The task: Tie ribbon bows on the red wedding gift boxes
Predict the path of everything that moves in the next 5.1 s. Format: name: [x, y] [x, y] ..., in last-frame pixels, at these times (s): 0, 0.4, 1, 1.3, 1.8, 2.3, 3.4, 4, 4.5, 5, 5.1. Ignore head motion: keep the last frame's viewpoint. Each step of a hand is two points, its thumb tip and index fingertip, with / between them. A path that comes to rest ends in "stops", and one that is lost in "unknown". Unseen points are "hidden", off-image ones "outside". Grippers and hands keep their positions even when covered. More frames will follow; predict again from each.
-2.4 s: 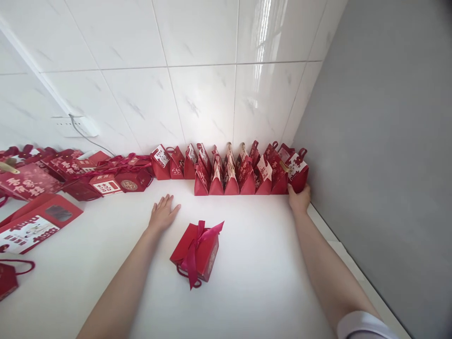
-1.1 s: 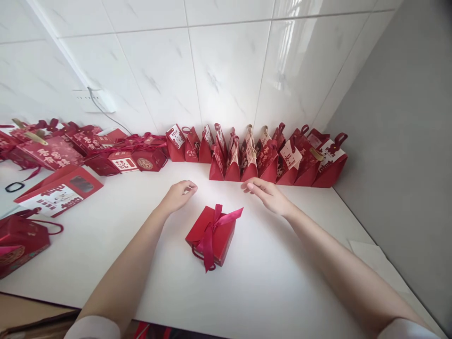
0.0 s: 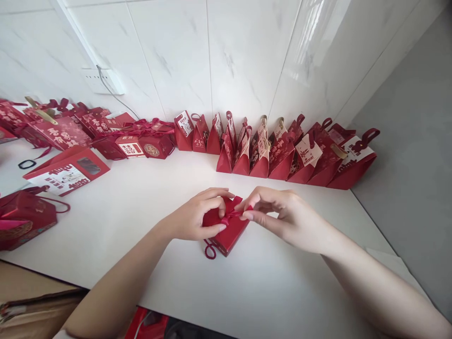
red hexagonal gift box with ribbon bow: [226, 226] [227, 225] [227, 222] [226, 213] [219, 217] [215, 220] [224, 226] [222, 229] [221, 224] stops
left hand: [224, 228]/[222, 221] [219, 216]/[217, 220] [213, 203]/[215, 210] [214, 194]/[216, 200] [210, 189]/[209, 197] [214, 200]/[212, 199] [225, 221]/[219, 209] [220, 207]/[222, 206] [225, 217]/[221, 215] stops
right hand: [246, 216]/[250, 217] [251, 205]/[257, 206] [254, 191]/[258, 195] [244, 211]/[247, 213] [238, 234]/[236, 239] [237, 215]/[244, 220] [240, 192]/[235, 190] [241, 214]/[249, 218] [237, 217]/[245, 215] [233, 210]/[240, 220] [232, 206]/[242, 217]

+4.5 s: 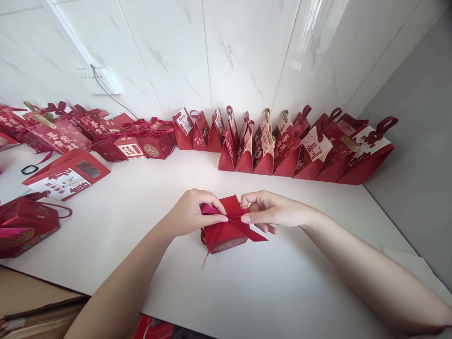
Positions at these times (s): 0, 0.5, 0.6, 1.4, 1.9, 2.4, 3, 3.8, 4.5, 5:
left hand: [229, 219]/[225, 217] [229, 218]/[225, 219] [230, 219]/[225, 220] [212, 205]/[214, 203] [226, 214]/[219, 214] [211, 197]/[213, 198] [218, 207]/[217, 205] [226, 213]/[222, 216] [213, 197]/[217, 193] [226, 216]/[222, 213]
right hand: [241, 220]/[250, 217] [237, 213]/[245, 223] [236, 209]/[247, 219] [238, 204]/[247, 216] [238, 211]/[249, 219] [238, 201]/[246, 213] [238, 204]/[251, 214] [237, 205]/[249, 214] [240, 209]/[245, 210] [242, 214]/[249, 217]

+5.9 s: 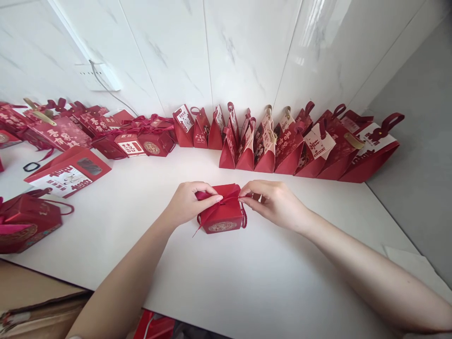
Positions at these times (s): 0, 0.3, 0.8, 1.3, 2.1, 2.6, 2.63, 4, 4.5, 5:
red hexagonal gift box with ribbon bow: [222, 209] [221, 210] [219, 209] [221, 201] [227, 190] [221, 204] stops
left hand: [222, 196]/[218, 200] [223, 198]/[218, 201] [222, 209]/[218, 195] [204, 207]/[193, 224] [198, 205]/[201, 203] [218, 191]/[218, 192] [218, 191]/[218, 192] [220, 191]/[220, 192] [221, 190]/[220, 191] [221, 203]/[219, 171]
right hand: [243, 199]/[243, 201] [245, 213]/[236, 221] [232, 258]/[226, 216] [231, 224]/[241, 173] [236, 210]/[245, 170] [240, 205]/[239, 180] [240, 204]/[238, 182] [234, 220]/[221, 222] [242, 194]/[245, 191] [243, 219]/[237, 173]

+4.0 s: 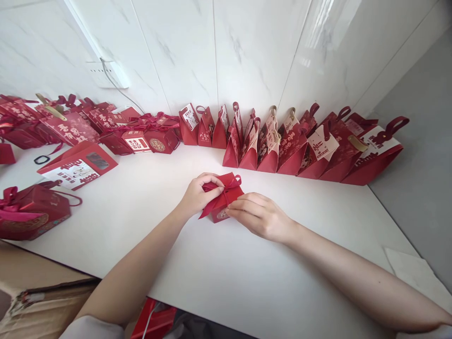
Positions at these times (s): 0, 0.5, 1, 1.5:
left hand: [223, 188]/[223, 188] [225, 187]/[223, 188] [224, 198]/[223, 168] [217, 217]/[220, 168]
right hand: [237, 215]/[224, 216] [245, 191]/[247, 188] [245, 215]/[240, 171] [240, 213]/[242, 174]

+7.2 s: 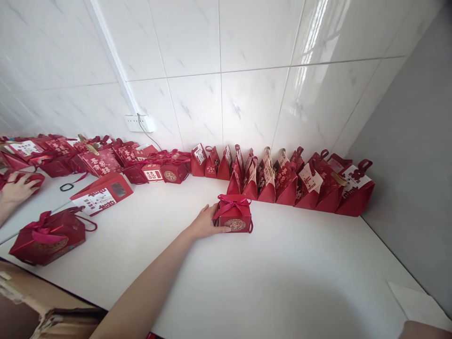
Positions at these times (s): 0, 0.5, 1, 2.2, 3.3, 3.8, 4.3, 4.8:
red hexagonal gift box with ribbon bow: [233, 215] [226, 202] [224, 200] [238, 199] [241, 202] [213, 191] [207, 190] [209, 188]
left hand: [230, 229]/[229, 206] [217, 201]/[220, 196] [214, 199]/[218, 195] [227, 218]/[223, 193] [228, 213]/[225, 193] [198, 199]/[220, 199] [197, 198]/[216, 199] [196, 193]/[215, 196]

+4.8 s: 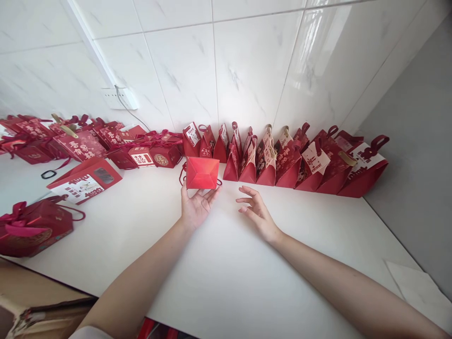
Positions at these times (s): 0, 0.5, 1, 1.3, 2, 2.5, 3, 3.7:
red hexagonal gift box with ribbon bow: [202, 173] [202, 172] [239, 192] [229, 195] [217, 200] [217, 200] [206, 218] [207, 213]
left hand: [187, 180]/[209, 182] [188, 181]/[210, 180] [226, 210]/[224, 183] [215, 211]/[221, 188] [200, 187]/[201, 173] [204, 187]/[196, 178] [218, 222]/[212, 179] [199, 227]/[222, 187]
right hand: [242, 206]/[243, 189] [244, 205]/[242, 190] [246, 204]/[248, 181] [237, 217]/[245, 181] [251, 197]/[249, 185] [245, 200]/[239, 193] [250, 197]/[244, 191] [245, 198]/[241, 192]

